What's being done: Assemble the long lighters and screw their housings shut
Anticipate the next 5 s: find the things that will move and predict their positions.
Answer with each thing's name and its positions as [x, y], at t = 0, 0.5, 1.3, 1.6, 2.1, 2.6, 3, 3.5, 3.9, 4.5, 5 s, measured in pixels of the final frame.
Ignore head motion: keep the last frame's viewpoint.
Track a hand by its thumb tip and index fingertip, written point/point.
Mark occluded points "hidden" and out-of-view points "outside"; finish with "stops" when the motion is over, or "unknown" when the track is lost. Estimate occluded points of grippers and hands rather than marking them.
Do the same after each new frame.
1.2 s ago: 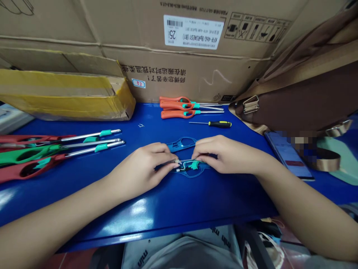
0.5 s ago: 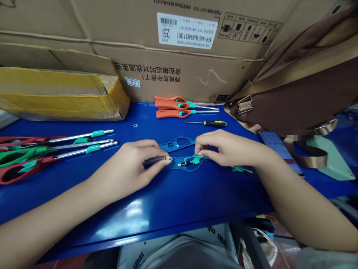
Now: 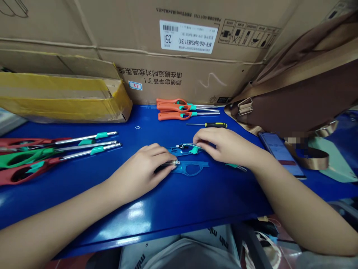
metal lighter barrel with wired igniter: [208, 154] [197, 155] [209, 164] [210, 164] [204, 150] [205, 143] [210, 143] [209, 137] [208, 144] [203, 149] [204, 154]
green plastic trigger: [194, 150] [189, 158] [186, 161] [189, 151] stops
clear fuel tank with valve: [169, 164] [165, 161] [166, 169] [166, 169] [166, 169] [173, 160] [172, 157] [172, 157] [172, 158] hidden hidden
left hand: [175, 166]/[178, 163] [172, 163]/[174, 162] [160, 160]/[166, 156] [164, 155]/[172, 150] [168, 154]/[173, 148] [173, 178]/[173, 174] [173, 174]/[172, 170] [174, 174]/[173, 170] [174, 172]/[174, 168] [176, 158]/[176, 158] [177, 163]/[179, 158]
right hand: [200, 144]/[196, 148] [197, 153]/[192, 157] [196, 156]/[182, 155] [193, 159]/[180, 148] [195, 152]/[189, 148] [213, 148]/[208, 144] [218, 145]/[216, 139] [209, 140]/[211, 139] [209, 146]/[211, 144] [200, 155]/[201, 153] [208, 156]/[203, 157]

